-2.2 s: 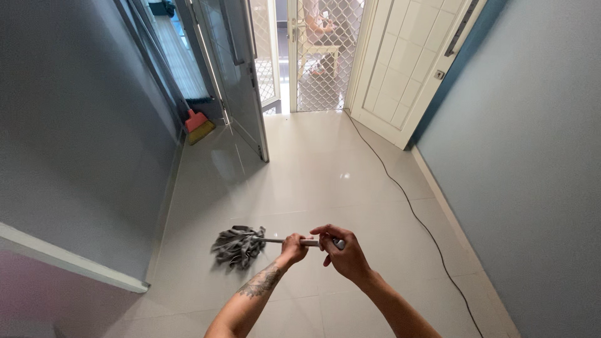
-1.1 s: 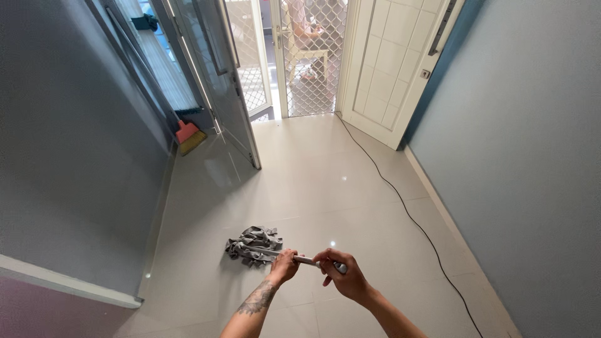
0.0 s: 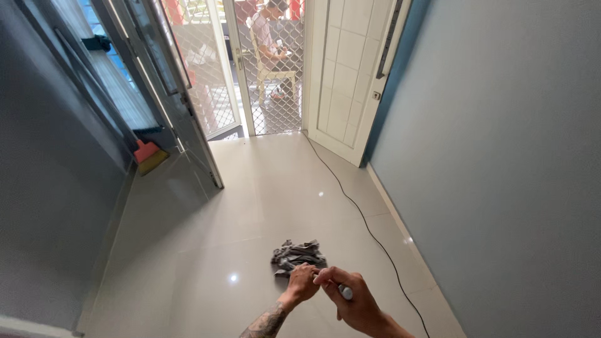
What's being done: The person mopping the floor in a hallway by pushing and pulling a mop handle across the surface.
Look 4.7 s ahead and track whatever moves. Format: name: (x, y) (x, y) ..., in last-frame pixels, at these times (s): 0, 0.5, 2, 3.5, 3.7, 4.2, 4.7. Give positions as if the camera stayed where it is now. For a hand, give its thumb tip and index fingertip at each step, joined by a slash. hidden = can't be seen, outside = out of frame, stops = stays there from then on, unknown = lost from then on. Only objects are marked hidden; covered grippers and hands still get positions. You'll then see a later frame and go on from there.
grey string mop with metal handle: (301, 259) (289, 256) (322, 263) (368, 227) (382, 222) (313, 243) (369, 216)
left hand: (322, 276)/(322, 277) (330, 257)/(326, 267) (376, 256)/(372, 260) (396, 238)/(396, 233) (392, 245)/(390, 237) (350, 239)/(342, 239) (394, 234)/(392, 233)
right hand: (323, 283)/(318, 285) (359, 260)/(350, 262) (435, 243)/(423, 241) (427, 227)/(417, 223) (403, 235)/(396, 232) (402, 210)/(393, 210) (417, 229)/(408, 227)

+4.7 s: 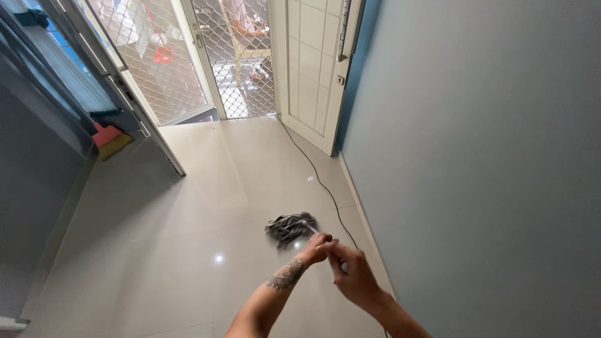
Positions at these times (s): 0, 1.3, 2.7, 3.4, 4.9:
grey string mop with metal handle: (299, 228) (319, 218) (322, 221) (252, 255) (310, 235)
left hand: (336, 244)/(336, 242) (347, 246)/(345, 240) (336, 243)/(332, 238) (328, 233)/(322, 230) (364, 238)/(362, 239)
right hand: (329, 253)/(319, 250) (328, 254)/(327, 244) (320, 251)/(333, 263) (358, 207)/(361, 225) (387, 231)/(394, 250)

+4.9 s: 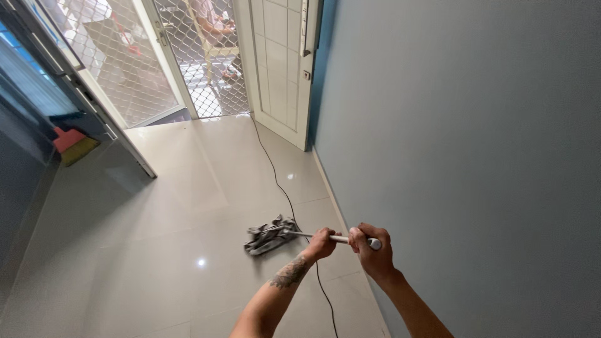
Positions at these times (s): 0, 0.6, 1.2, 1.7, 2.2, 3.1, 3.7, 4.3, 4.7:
grey string mop with metal handle: (283, 234) (278, 242) (200, 288) (310, 256) (242, 281) (295, 292) outside (306, 285) (270, 288)
left hand: (340, 235)/(338, 236) (310, 250)/(308, 253) (279, 272)/(274, 272) (325, 280)/(325, 273) (277, 286)/(277, 283) (306, 308)/(307, 301) (228, 319)/(224, 323) (324, 298)/(324, 292) (287, 301)/(287, 295)
right hand: (353, 228)/(360, 246) (303, 263)/(313, 279) (300, 274)/(303, 294) (279, 318)/(295, 328) (266, 314)/(274, 329) outside outside outside outside

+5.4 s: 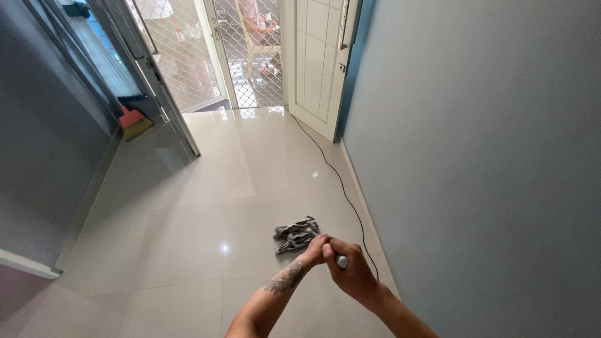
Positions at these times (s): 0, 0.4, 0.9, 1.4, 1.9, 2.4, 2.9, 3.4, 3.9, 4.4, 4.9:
grey string mop with metal handle: (300, 236) (327, 234) (259, 240) (345, 231) (270, 240) (297, 244) (335, 253) (263, 268) (292, 253) (187, 271) (230, 279)
left hand: (337, 243)/(337, 238) (326, 251)/(324, 248) (310, 246)/(305, 251) (351, 254)/(349, 249) (307, 253)/(301, 252) (356, 255)/(352, 260) (351, 272)/(348, 269) (322, 266)/(319, 271) (330, 268)/(329, 268) (243, 268)/(240, 269) (290, 283)/(292, 283)
right hand: (326, 249)/(334, 260) (304, 258)/(311, 266) (331, 243)/(334, 258) (317, 260)/(325, 270) (326, 250)/(331, 263) (367, 260)/(371, 277) (352, 281)/(365, 294) (353, 269)/(356, 287) (321, 275)/(328, 291) (242, 271)/(247, 286) (257, 290)/(267, 310)

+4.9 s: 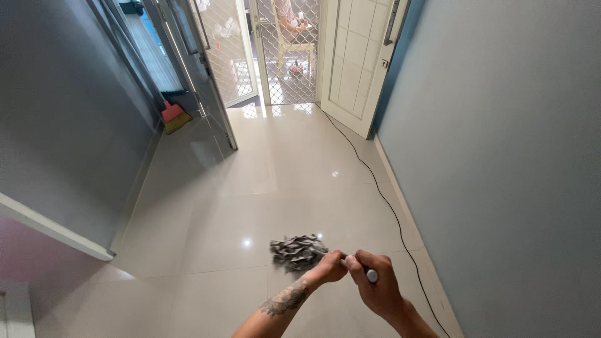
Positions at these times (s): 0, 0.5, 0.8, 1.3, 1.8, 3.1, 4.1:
grey string mop with metal handle: (303, 253) (277, 241) (193, 251) (213, 247) (221, 246) (161, 224) (191, 163)
left hand: (349, 264)/(351, 264) (303, 260)/(303, 259) (242, 259)/(241, 260) (276, 266)/(276, 262) (253, 270)/(254, 263) (198, 244)/(196, 248) (212, 190)/(217, 189)
right hand: (351, 257)/(360, 275) (266, 250)/(279, 265) (225, 249)/(231, 265) (247, 261)/(254, 280) (172, 269)/(185, 281) (104, 249)/(119, 263) (127, 170)/(138, 178)

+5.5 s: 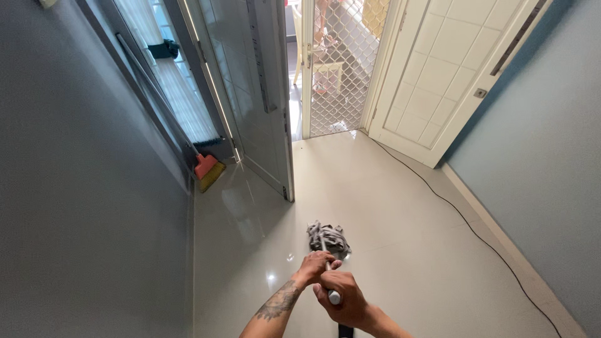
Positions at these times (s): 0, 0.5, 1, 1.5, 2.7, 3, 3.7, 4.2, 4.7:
grey string mop with metal handle: (326, 243) (262, 218) (321, 195) (249, 211) (237, 237) (258, 250) (339, 254) (266, 289) (339, 279)
left hand: (338, 261)/(333, 259) (308, 237)/(298, 238) (349, 223)/(350, 218) (283, 226)/(277, 235) (276, 254)/(269, 252) (311, 256)/(301, 261) (345, 279)/(342, 279) (316, 287)/(311, 294) (341, 306)/(333, 301)
right hand: (316, 284)/(330, 290) (330, 223)/(328, 233) (350, 203)/(362, 213) (289, 216)/(297, 229) (285, 257)/(290, 262) (325, 266)/(332, 277) (349, 324)/(364, 326) (330, 321)/(344, 330) outside

